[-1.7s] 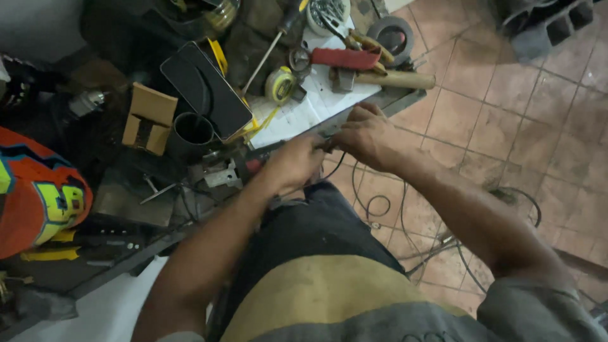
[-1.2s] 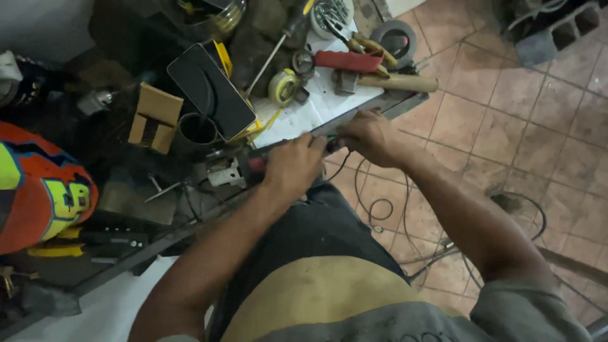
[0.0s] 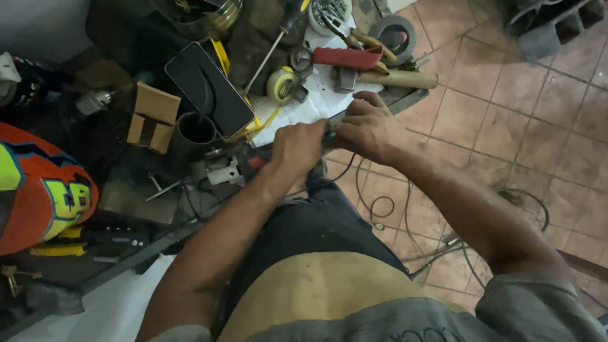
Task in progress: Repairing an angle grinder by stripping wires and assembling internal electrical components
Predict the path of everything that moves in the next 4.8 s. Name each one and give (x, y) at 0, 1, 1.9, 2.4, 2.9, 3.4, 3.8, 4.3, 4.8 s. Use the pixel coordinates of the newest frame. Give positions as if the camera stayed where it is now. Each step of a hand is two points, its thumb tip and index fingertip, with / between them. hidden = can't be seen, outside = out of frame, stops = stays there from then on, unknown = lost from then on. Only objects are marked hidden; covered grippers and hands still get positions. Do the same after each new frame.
black power cord: (351, 161) (337, 159) (343, 169) (360, 169) (348, 169) (337, 160) (334, 162) (341, 164) (334, 156)
left hand: (321, 137)/(322, 131) (323, 138)/(327, 128) (325, 143)/(314, 147) (335, 150)/(328, 140) (334, 142)/(317, 143) (336, 153)/(325, 143) (337, 149)/(328, 138) (337, 150)/(326, 146) (338, 153)/(325, 137)
right hand: (326, 142)/(341, 135) (329, 139)/(333, 135) (327, 153)/(336, 149) (344, 137)/(334, 117) (340, 145)/(340, 148) (335, 145)/(340, 150) (336, 156)/(333, 152) (334, 148)/(338, 146) (340, 111)/(343, 110)

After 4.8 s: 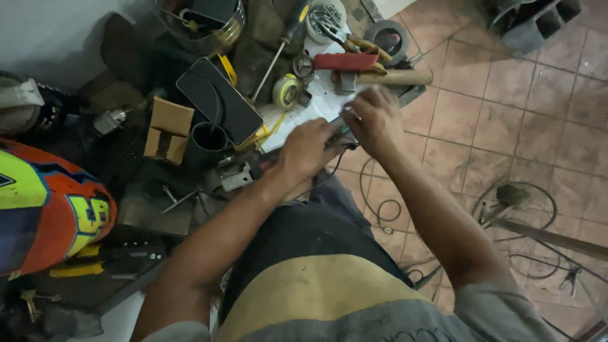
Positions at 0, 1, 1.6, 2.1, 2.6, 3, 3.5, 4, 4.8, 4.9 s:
red utility knife: (345, 62) (440, 75) (487, 111) (556, 160) outside outside outside outside (566, 339) outside
roll of black electrical tape: (303, 66) (409, 77) (450, 115) (444, 164) (602, 157) outside outside outside (455, 294) (438, 283)
strip of black tape: hidden hidden hidden hidden hidden hidden hidden outside (512, 334) (504, 328)
left hand: (347, 150)/(332, 136) (439, 73)/(429, 73) (475, 122)/(468, 125) (448, 150)/(449, 149) outside outside outside outside (465, 305)/(470, 303) (448, 294)/(454, 293)
right hand: (345, 109)/(348, 108) (453, 61)/(427, 61) (495, 85)/(465, 80) (561, 163)/(547, 151) outside outside outside outside outside outside

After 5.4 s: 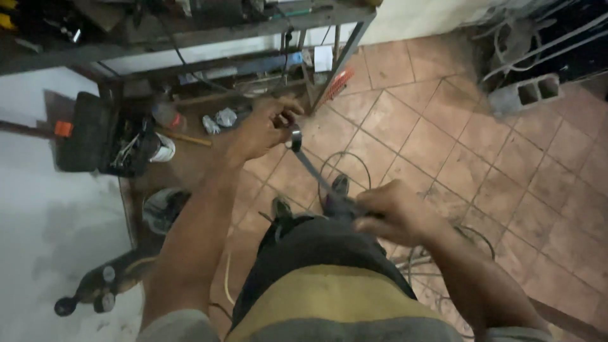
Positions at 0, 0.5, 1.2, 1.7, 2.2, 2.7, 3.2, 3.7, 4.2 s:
red utility knife: (369, 213) (383, 208) (355, 153) (379, 141) (378, 160) (420, 119) (367, 158) (345, 115) outside
roll of black electrical tape: (295, 137) (286, 105) (324, 157) (314, 151) (324, 131) (310, 144) (318, 129) (313, 113) outside
strip of black tape: (318, 177) (309, 170) (324, 159) (337, 150) (313, 147) (300, 156) (309, 146) (301, 115) outside
left hand: (292, 128)/(303, 112) (285, 94)/(285, 98) (340, 141)/(338, 139) (319, 155)/(318, 159) (320, 141)/(320, 143) (300, 162)/(286, 172) (308, 151)/(308, 162) (294, 122)/(292, 134) outside
right hand: (352, 227)/(357, 222) (321, 239)/(339, 221) (337, 160)/(338, 143) (342, 155)/(348, 134) (350, 163)/(347, 156) (404, 123)/(419, 99) (323, 153)/(326, 145) (311, 123)/(319, 67) outside

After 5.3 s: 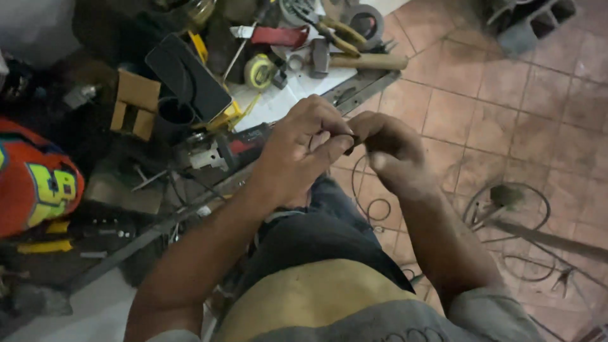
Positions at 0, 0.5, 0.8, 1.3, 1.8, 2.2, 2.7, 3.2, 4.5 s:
black power cord: (318, 152) (318, 152) (316, 157) (338, 166) (342, 143) (347, 141) (337, 159) (320, 154) (325, 157)
strip of black tape: (350, 144) (349, 154) (334, 142) (329, 138) (333, 115) (337, 121) (332, 139) (317, 129) (320, 121)
left hand: (348, 134)/(350, 132) (327, 135)/(309, 120) (308, 136)/(309, 117) (306, 129)/(306, 124) (310, 121)/(312, 117) (311, 118)/(312, 115) (311, 119)/(311, 115) (308, 120)/(307, 116) (313, 116)/(316, 105)
right hand: (367, 161)/(358, 138) (350, 155)/(354, 154) (335, 149)/(339, 144) (329, 140)/(331, 137) (333, 121)/(333, 118) (331, 115)/(332, 114) (337, 139)/(336, 134) (318, 129)/(317, 136) (318, 127)/(321, 127)

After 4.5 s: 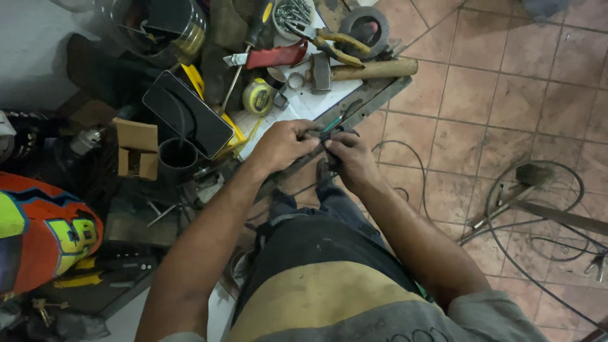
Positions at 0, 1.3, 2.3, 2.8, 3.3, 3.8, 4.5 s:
angle grinder: (242, 169) (245, 172) (246, 178) (247, 178) (244, 181) (242, 180) (236, 185)
black power cord: (334, 166) (344, 178) (364, 132) (381, 145) (358, 155) (367, 164) (377, 179)
strip of black tape: (326, 140) hidden (323, 147) (327, 142) (312, 144) (308, 151) (318, 150)
left hand: (317, 140)/(320, 125) (314, 147)/(316, 138) (318, 145)/(312, 143) (323, 133)/(320, 129) (323, 148)/(323, 138) (318, 148)/(322, 142) (312, 148)/(310, 144)
right hand: (325, 144)/(327, 143) (335, 156)/(338, 155) (315, 147)/(317, 147) (324, 147)/(322, 140) (353, 152)/(350, 143) (347, 134)/(336, 118) (333, 147)/(327, 142)

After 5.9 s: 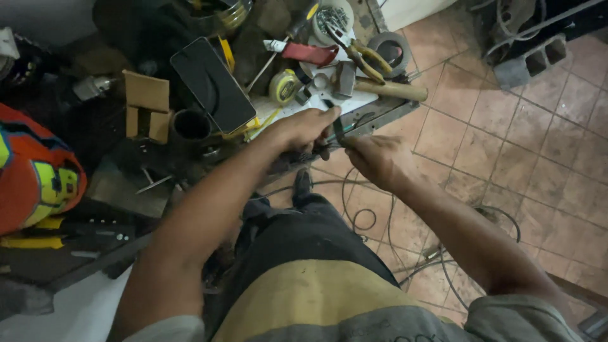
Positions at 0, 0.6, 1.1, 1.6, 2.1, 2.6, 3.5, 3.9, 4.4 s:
black power cord: (356, 181) (381, 173) (381, 177) (344, 160) (383, 171) (362, 162) (375, 168) (382, 169) (371, 169)
strip of black tape: (338, 129) (338, 147) (328, 161) (331, 139) (337, 146) (326, 143) (329, 146) (328, 149) (328, 142)
left hand: (335, 110)/(327, 137) (327, 148)/(327, 140) (326, 143)/(325, 138) (345, 123)/(336, 134) (325, 148)/(325, 137) (324, 144)/(323, 137) (321, 147)/(330, 123) (328, 140)/(324, 133) (318, 139)/(323, 133)
right hand: (348, 149)/(347, 142) (348, 143)/(348, 152) (343, 148)/(339, 146) (334, 141)/(336, 140) (347, 140)/(343, 150) (341, 145)/(339, 140) (343, 140)/(331, 146) (340, 138)/(344, 150) (341, 141)/(340, 145)

